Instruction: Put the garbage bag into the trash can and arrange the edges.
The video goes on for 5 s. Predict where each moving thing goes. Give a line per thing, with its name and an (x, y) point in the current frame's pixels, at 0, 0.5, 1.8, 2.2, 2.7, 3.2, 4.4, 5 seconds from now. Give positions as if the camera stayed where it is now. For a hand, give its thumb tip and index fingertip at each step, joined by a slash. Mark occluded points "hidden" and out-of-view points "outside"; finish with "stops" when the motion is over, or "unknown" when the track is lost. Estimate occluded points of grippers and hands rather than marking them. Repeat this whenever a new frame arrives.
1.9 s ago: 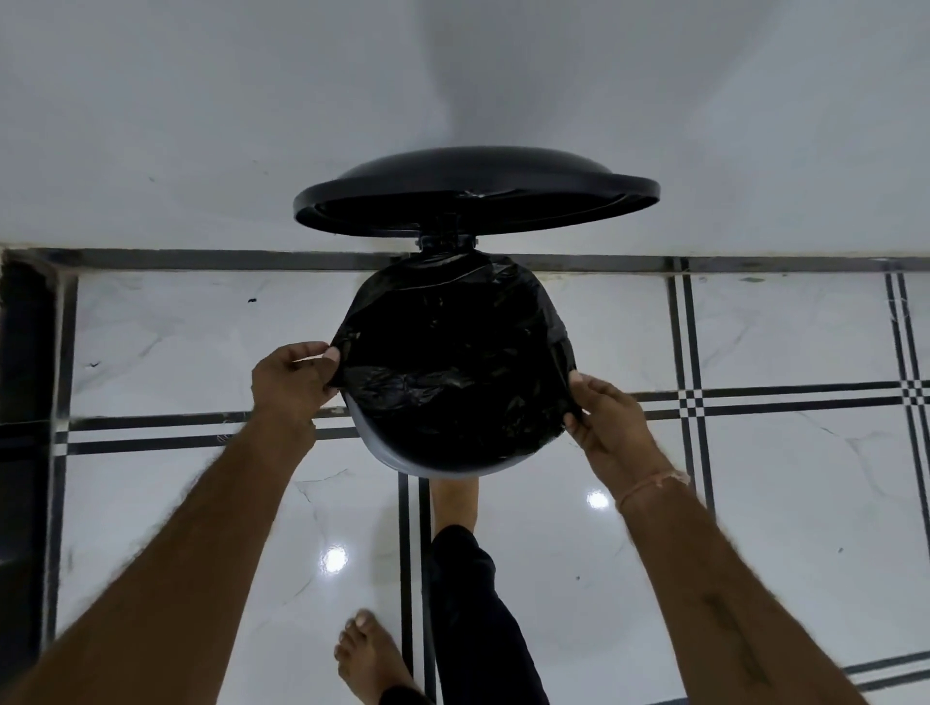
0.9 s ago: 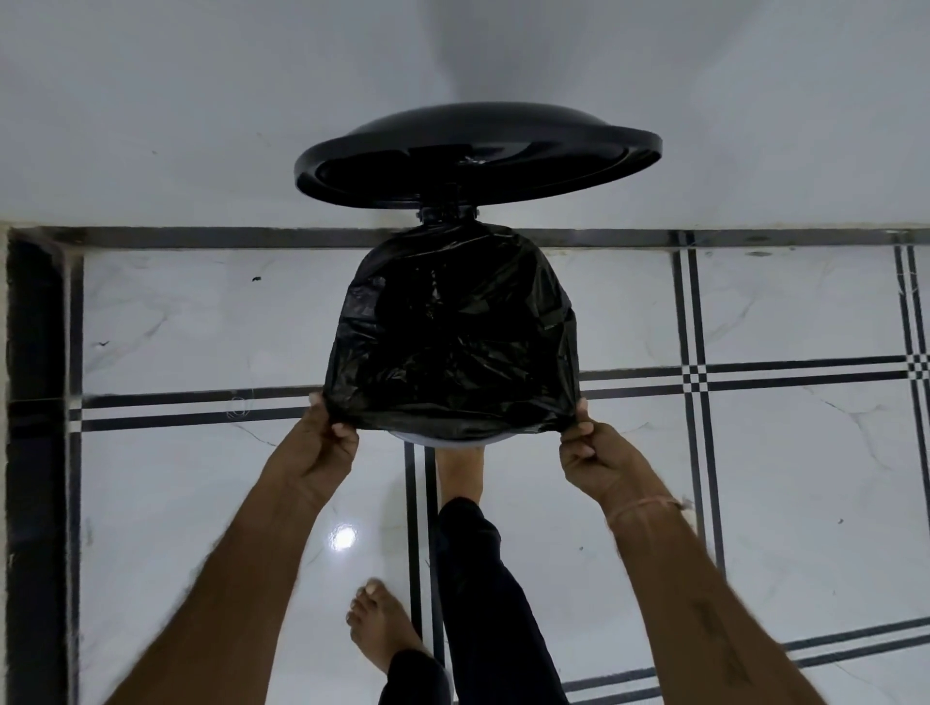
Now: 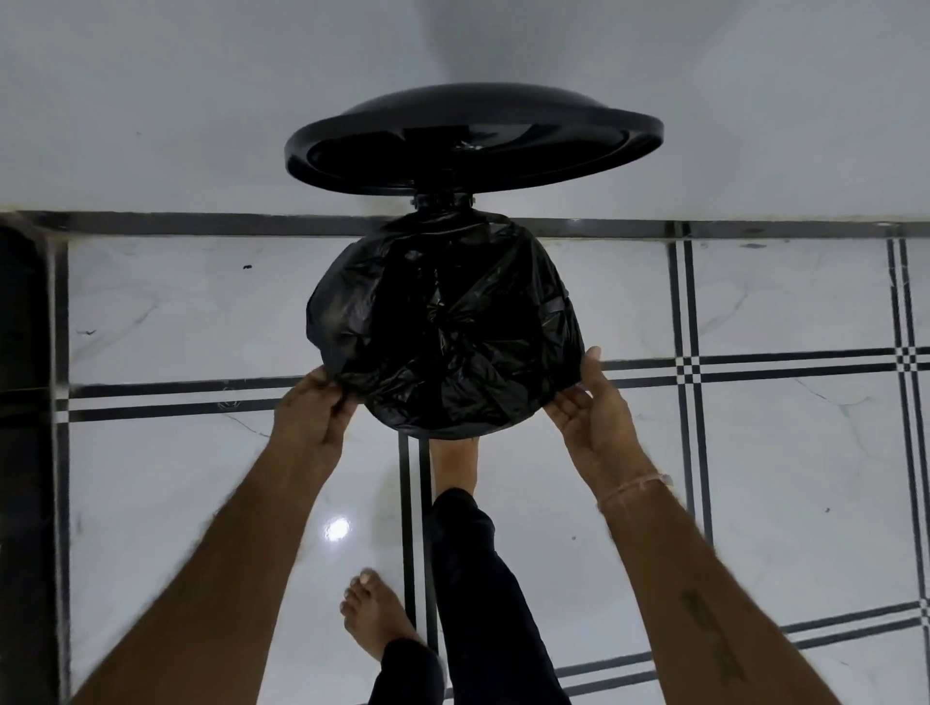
black garbage bag: (446, 324) (449, 322) (466, 314) (458, 324) (445, 320) (447, 327) stops
left hand: (342, 382)/(347, 366) (328, 305)/(327, 325) (339, 260)/(342, 308) (342, 262)/(341, 311) (340, 260)/(338, 311) (340, 259)/(341, 311) (341, 273)/(356, 278) (339, 263)/(356, 288)
right hand: (587, 351)/(555, 361) (572, 329)/(578, 335) (382, 327)/(386, 305) (416, 311)/(414, 315) (407, 343)/(410, 336) (457, 283)/(463, 255) (542, 239)/(527, 250) (543, 253)/(536, 278)

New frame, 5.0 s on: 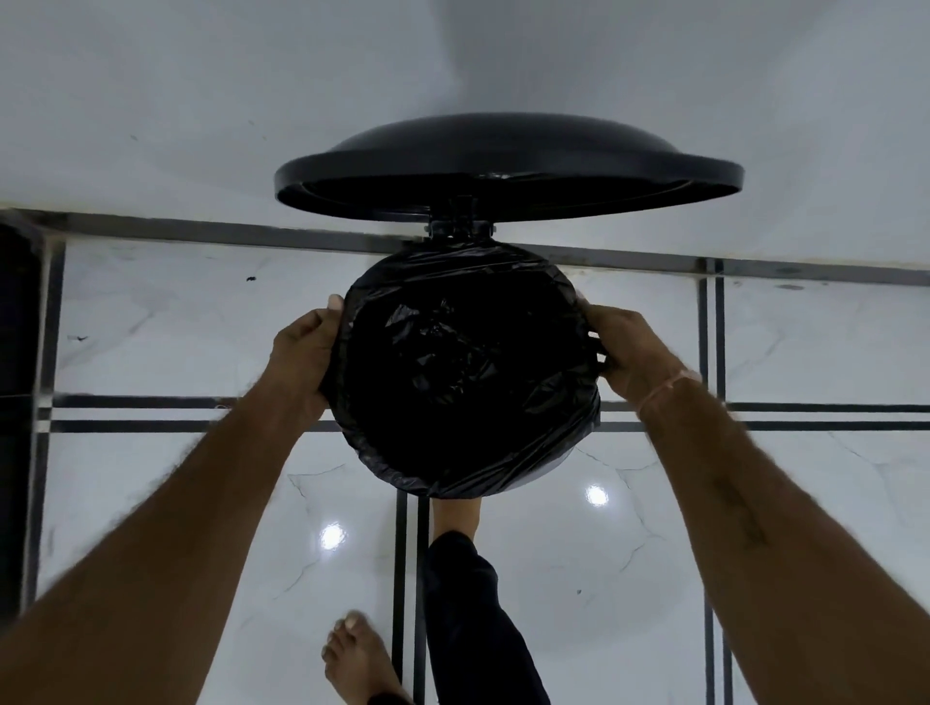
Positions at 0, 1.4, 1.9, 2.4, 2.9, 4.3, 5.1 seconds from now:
left hand: (344, 293)/(361, 321) (330, 339)/(358, 356) (315, 356)/(350, 359) (345, 404)/(358, 402) (343, 413)/(339, 411) (381, 455)/(378, 429) (337, 406)/(342, 401)
right hand: (570, 293)/(560, 318) (584, 318)/(564, 344) (586, 339)/(576, 344) (583, 419)/(582, 436) (601, 413)/(593, 419) (584, 425)/(568, 421) (612, 375)/(592, 379)

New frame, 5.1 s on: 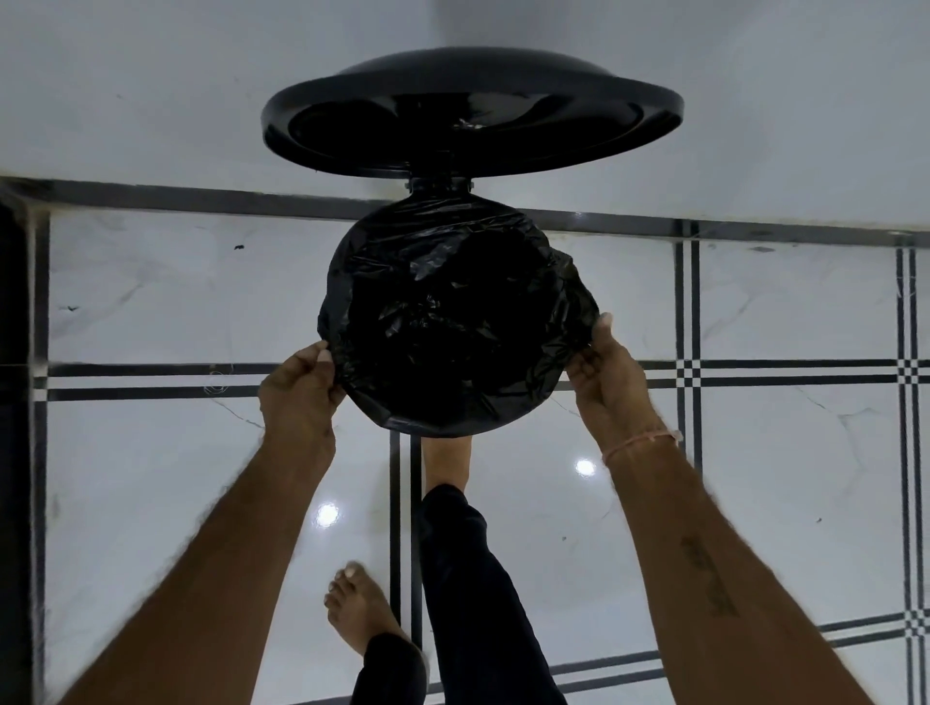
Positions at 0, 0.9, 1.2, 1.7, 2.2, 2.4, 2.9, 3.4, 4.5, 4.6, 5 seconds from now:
left hand: (331, 355)/(336, 349) (332, 339)/(342, 341) (332, 337)/(342, 346) (318, 334)/(342, 341) (310, 324)/(330, 357) (322, 313)/(325, 340) (319, 261)/(334, 302) (343, 228)/(350, 256) unknown
right hand: (589, 322)/(571, 326) (556, 340)/(553, 341) (566, 333)/(550, 339) (556, 323)/(540, 337) (559, 318)/(543, 330) (565, 306)/(550, 329) (560, 268)/(548, 291) (541, 229)/(518, 257) (513, 202)/(502, 232) (510, 204)/(495, 229) (511, 207)/(504, 229)

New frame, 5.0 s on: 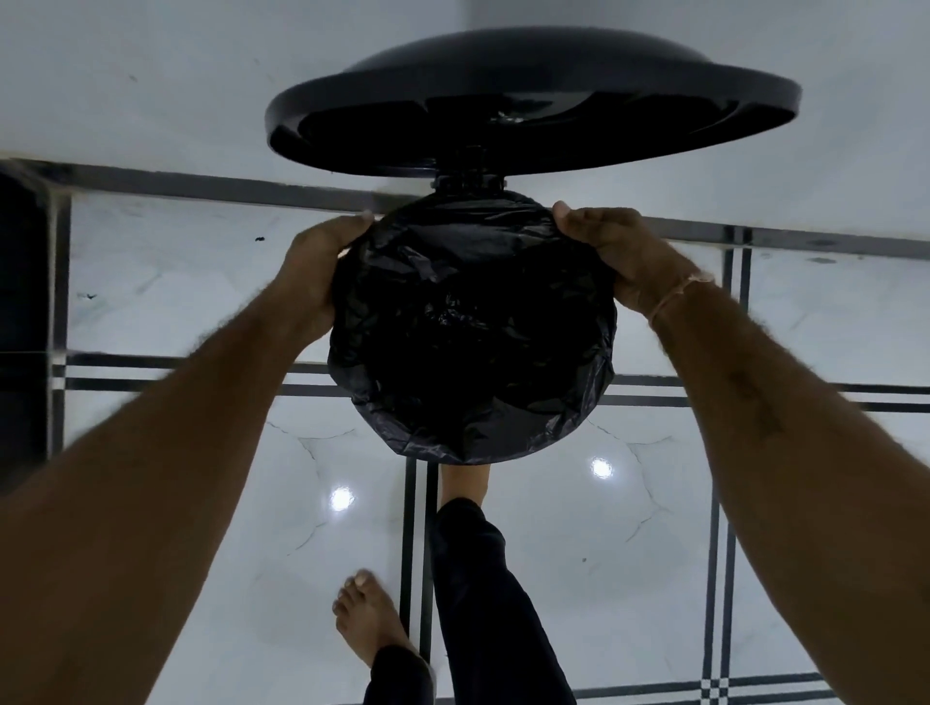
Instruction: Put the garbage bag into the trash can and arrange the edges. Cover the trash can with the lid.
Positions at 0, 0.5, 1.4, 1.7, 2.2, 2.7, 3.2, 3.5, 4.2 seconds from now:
black garbage bag: (472, 324) (473, 327) (472, 329) (476, 331) (480, 330) (488, 345) stops
black round trash can lid: (532, 102) (532, 102) (532, 102) (532, 102) (532, 102) (532, 102) (537, 106) (508, 265) (476, 345)
left hand: (378, 218)/(393, 235) (351, 246)/(379, 257) (293, 310)/(347, 317) (326, 379)/(373, 377) unknown
right hand: (555, 213)/(544, 236) (559, 208)/(551, 235) (636, 279)/(603, 313) (620, 375)/(581, 365) (545, 418)/(507, 413) (572, 435)/(532, 433) outside/(733, 65) (655, 231)/(642, 238) (546, 380)/(601, 347)

